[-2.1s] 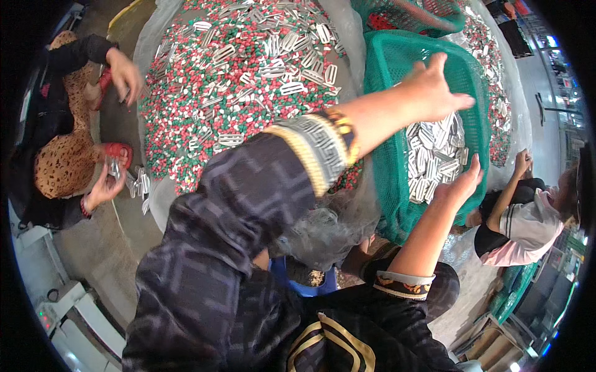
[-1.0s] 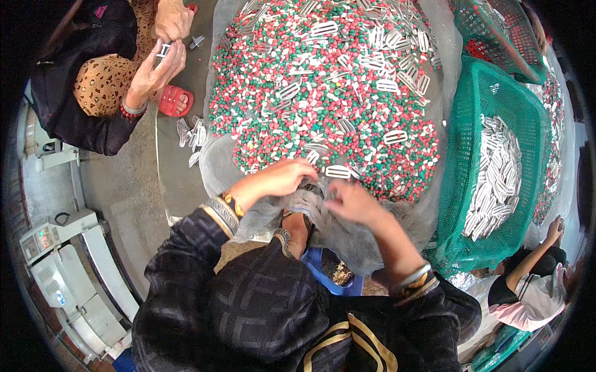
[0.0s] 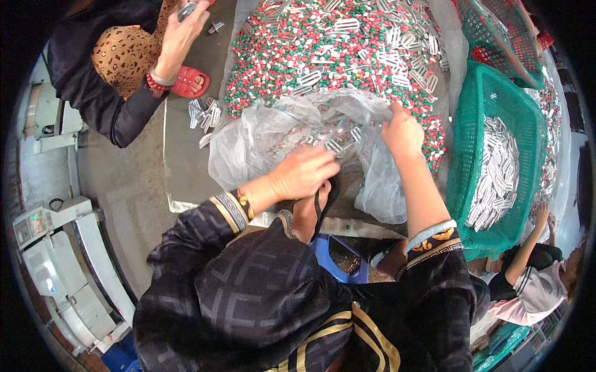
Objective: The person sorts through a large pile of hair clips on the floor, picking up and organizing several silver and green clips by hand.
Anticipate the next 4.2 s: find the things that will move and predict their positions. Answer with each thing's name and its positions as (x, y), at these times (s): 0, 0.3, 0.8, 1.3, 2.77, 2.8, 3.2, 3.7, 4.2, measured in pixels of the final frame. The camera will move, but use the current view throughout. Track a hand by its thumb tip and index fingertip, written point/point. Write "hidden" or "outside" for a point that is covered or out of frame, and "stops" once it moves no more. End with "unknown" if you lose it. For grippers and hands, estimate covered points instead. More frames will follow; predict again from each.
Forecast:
translucent white mesh net: (317, 130) (310, 104) (306, 113) (295, 126) (355, 178) stops
interlocked silver clips: hidden hidden hidden hidden (341, 204) (342, 202) (334, 165) (293, 154) hidden
left hand: (322, 175)/(332, 170) (291, 137)/(300, 126) (310, 180)/(319, 170) (295, 198)/(296, 194) (329, 193)/(335, 180) (329, 192)/(335, 180) (338, 173)/(342, 150) (294, 154)/(296, 132) (311, 155)/(312, 146)
right hand: (387, 125)/(393, 110) (395, 101)/(403, 87) (408, 110)/(416, 95) (387, 173)/(373, 158) (335, 208)/(343, 203) (335, 206)/(343, 202) (339, 178)/(342, 178) (364, 179)/(364, 176) (362, 142)/(370, 138)

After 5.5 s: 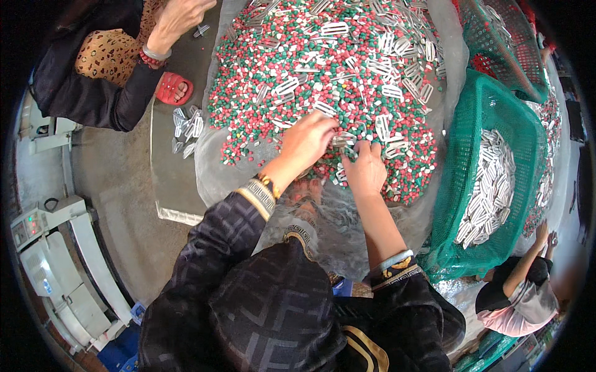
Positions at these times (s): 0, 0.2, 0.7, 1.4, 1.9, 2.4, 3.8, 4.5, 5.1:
bunch of silver clips: hidden hidden hidden hidden hidden hidden (359, 111) (328, 80) (417, 107)
handful of silver clips: hidden (362, 163) (373, 166) (405, 131) (411, 141) (411, 147) (419, 153) (408, 125) (433, 162)
left hand: (333, 134)/(335, 126) (336, 153)/(337, 144) (318, 147)/(324, 129) (284, 89)/(286, 75) (317, 113)/(319, 102) (332, 106)/(342, 90) (354, 115)/(363, 100) (336, 87)/(332, 78) (423, 117)/(422, 114)
right hand: (346, 159)/(359, 151) (356, 168)/(368, 165) (361, 165)/(372, 164) (397, 128)/(401, 131) (399, 144)/(403, 144) (393, 145)/(409, 145) (407, 148)/(409, 152) (397, 127)/(405, 117) (441, 155)/(439, 152)

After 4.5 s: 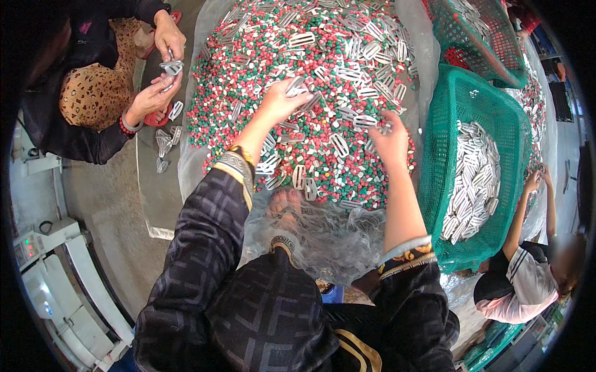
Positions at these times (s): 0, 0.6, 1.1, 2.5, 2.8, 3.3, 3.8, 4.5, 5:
bunch of silver clips: (300, 91) (388, 108) hidden hidden hidden hidden hidden hidden hidden
handful of silver clips: (384, 127) (411, 161) hidden hidden hidden hidden hidden hidden hidden
bunch of silver clips: hidden hidden hidden hidden hidden (305, 119) (293, 106) (299, 139) (267, 171)
handful of silver clips: hidden hidden hidden hidden (362, 132) (379, 133) (382, 142) (360, 165) (334, 189)
left hand: (308, 97)/(304, 88) (395, 117)/(394, 114) (331, 145)/(336, 139) (298, 129)/(307, 122) (324, 123)/(322, 119) (316, 128)/(309, 124) (302, 111)/(295, 108) (303, 147)/(295, 139) (272, 182)/(268, 167)
right hand: (373, 130)/(380, 120) (419, 153)/(417, 151) (449, 182)/(460, 180) (376, 168)/(387, 159) (355, 137)/(369, 132) (363, 134)/(370, 122) (371, 140)/(374, 138) (351, 163)/(352, 156) (327, 193)/(330, 185)

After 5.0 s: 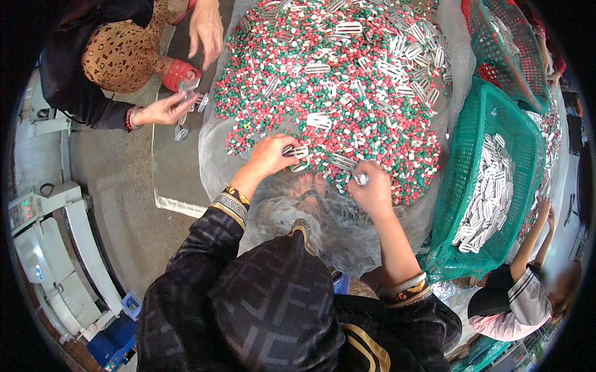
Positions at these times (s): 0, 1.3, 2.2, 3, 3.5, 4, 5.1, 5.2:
bunch of silver clips: (292, 151) (289, 140) (290, 155) (465, 143) hidden hidden hidden hidden
handful of silver clips: (359, 178) (377, 198) (372, 184) (452, 176) hidden hidden hidden hidden
small stack of silver clips: hidden hidden hidden hidden hidden (360, 151) (339, 136) (333, 133)
left hand: (296, 163)/(295, 146) (291, 146)/(292, 135) (291, 159)/(291, 150) (470, 167)/(463, 148) (340, 124)/(324, 110) (355, 153)/(361, 143) (333, 143)/(335, 132) (330, 139)/(332, 130)
right hand: (352, 181)/(356, 173) (369, 200)/(382, 201) (363, 184)/(371, 172) (450, 172)/(453, 175) (402, 176)/(410, 163) (417, 179)/(426, 174) (368, 163)/(372, 155) (377, 158)/(381, 153)

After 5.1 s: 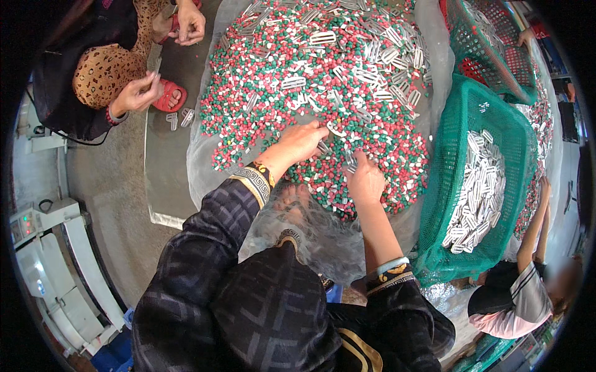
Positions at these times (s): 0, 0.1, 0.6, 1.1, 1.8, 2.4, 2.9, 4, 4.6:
small stack of silver clips: (321, 145) (315, 142) (302, 147) (304, 148) hidden hidden hidden hidden hidden
silver clip: hidden hidden hidden hidden hidden hidden hidden (286, 129) (234, 132)
handful of silver clips: hidden hidden hidden hidden hidden (395, 169) (417, 173) (374, 162) (384, 176)
left hand: (316, 152)/(317, 141) (312, 149)/(313, 140) (299, 157)/(306, 142) (298, 152)/(298, 146) (330, 70)/(349, 57) (368, 62)/(377, 62) (364, 74)/(383, 70) (286, 134)/(300, 116) (229, 131)/(227, 132)
right hand: (352, 169)/(355, 161) (360, 164)/(364, 159) (351, 173)/(349, 160) (348, 180)/(361, 166) (344, 183)/(352, 171) (381, 160)/(388, 165) (408, 162)/(410, 164) (366, 164)/(368, 161) (371, 175)/(376, 170)

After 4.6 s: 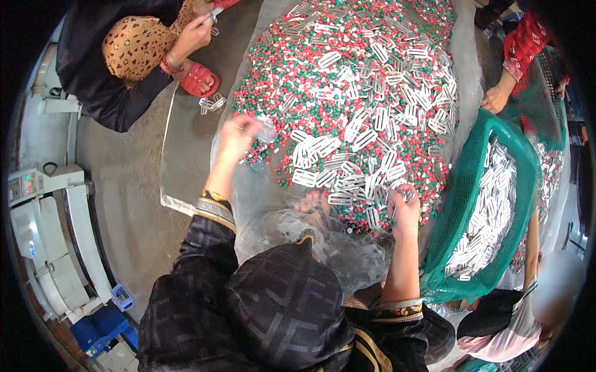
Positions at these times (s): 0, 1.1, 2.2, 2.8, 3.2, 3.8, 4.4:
silver clip: hidden (303, 130) (257, 132) hidden hidden hidden hidden
handful of silver clips: (402, 194) (371, 176) (366, 186) (366, 170) (388, 184) (388, 200) (386, 200)
bunch of silver clips: hidden hidden hidden (297, 157) (299, 144) (303, 162) (315, 173)
left hand: (259, 127)/(257, 127) (307, 141)/(303, 136) (252, 139)/(245, 135) (295, 161)/(294, 155) (300, 151)/(303, 143) (308, 172)/(311, 161) (325, 181)/(319, 166)
right hand: (391, 192)/(396, 187) (364, 183)/(361, 176) (358, 191)/(366, 178) (354, 176)/(368, 164) (371, 181)/(379, 178) (373, 197)/(379, 191) (379, 199)/(389, 195)

